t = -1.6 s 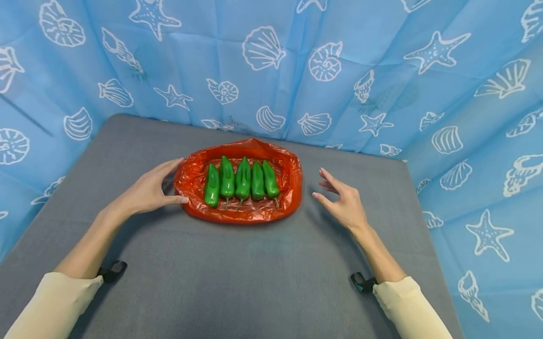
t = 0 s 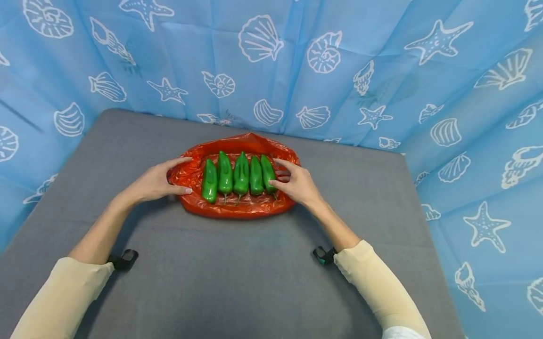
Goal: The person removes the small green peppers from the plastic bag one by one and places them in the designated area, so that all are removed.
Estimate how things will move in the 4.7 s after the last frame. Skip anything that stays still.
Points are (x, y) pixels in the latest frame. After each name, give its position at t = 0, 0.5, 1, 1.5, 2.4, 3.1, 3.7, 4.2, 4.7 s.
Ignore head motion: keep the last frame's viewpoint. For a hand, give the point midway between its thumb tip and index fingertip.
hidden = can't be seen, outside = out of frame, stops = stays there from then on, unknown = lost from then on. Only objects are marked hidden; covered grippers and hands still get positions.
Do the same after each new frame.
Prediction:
slim green pepper: (268, 174) (268, 174) (268, 172) (268, 170) (272, 159) (289, 154) (309, 155) (320, 156) (320, 154)
right hand: (276, 171) (270, 173) (271, 172) (271, 170) (277, 159) (294, 154) (315, 155) (326, 155) (325, 154)

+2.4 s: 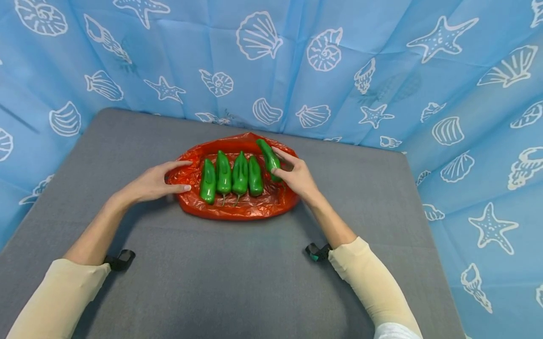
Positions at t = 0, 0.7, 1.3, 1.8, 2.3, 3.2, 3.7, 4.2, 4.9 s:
slim green pepper: (271, 159) (288, 155) (309, 156) (320, 156) stops
right hand: (277, 159) (294, 154) (315, 155) (326, 155) (325, 153) (322, 154) (324, 152) (321, 151) (303, 158)

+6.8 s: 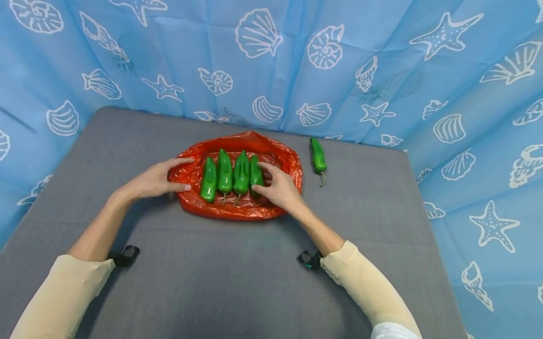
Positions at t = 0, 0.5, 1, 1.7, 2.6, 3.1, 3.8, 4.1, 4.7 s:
stemless green pepper: (256, 176) (256, 175) (256, 174) (262, 172) (282, 162) (297, 157) (318, 154) (326, 153) (333, 151)
right hand: (259, 175) (257, 177) (258, 176) (264, 173) (287, 165) (302, 159) (324, 157) (331, 157) (339, 154)

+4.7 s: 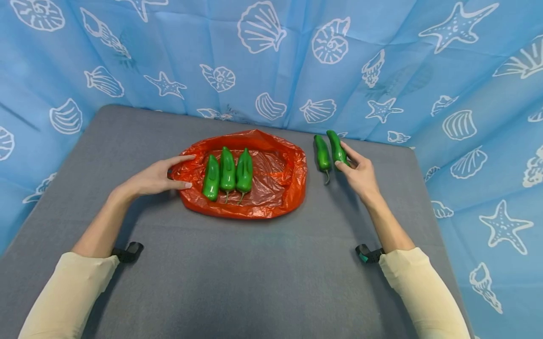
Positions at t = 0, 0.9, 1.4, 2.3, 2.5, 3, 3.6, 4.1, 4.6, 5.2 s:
right hand: (344, 152) (342, 153) (340, 154) (347, 153) (345, 154) (329, 158) (306, 161) (287, 166) (270, 170) (259, 172)

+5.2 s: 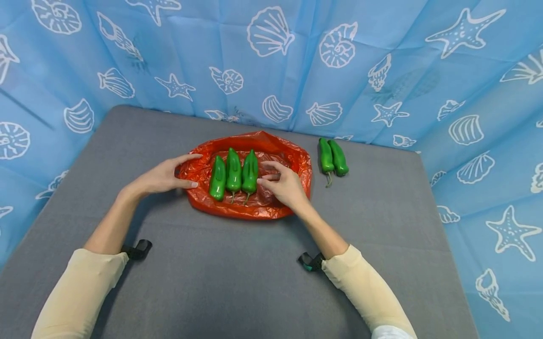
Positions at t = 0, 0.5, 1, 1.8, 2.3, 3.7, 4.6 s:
grooved green pepper: (250, 172) (250, 172) (250, 171) (252, 172) (255, 169) (289, 159) (322, 155)
right hand: (264, 172) (257, 175) (251, 175) (257, 175) (261, 173) (295, 165) (327, 161)

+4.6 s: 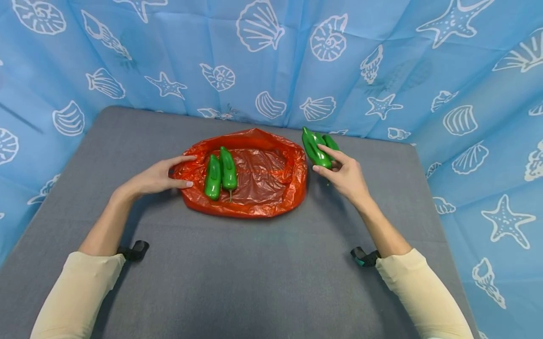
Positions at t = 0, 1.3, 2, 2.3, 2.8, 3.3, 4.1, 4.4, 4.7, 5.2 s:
grooved green pepper: (316, 151) (345, 145) stops
right hand: (321, 156) (351, 151) (354, 154) (354, 154) (354, 153) (358, 152) (345, 143) (334, 144) (324, 146) (301, 152)

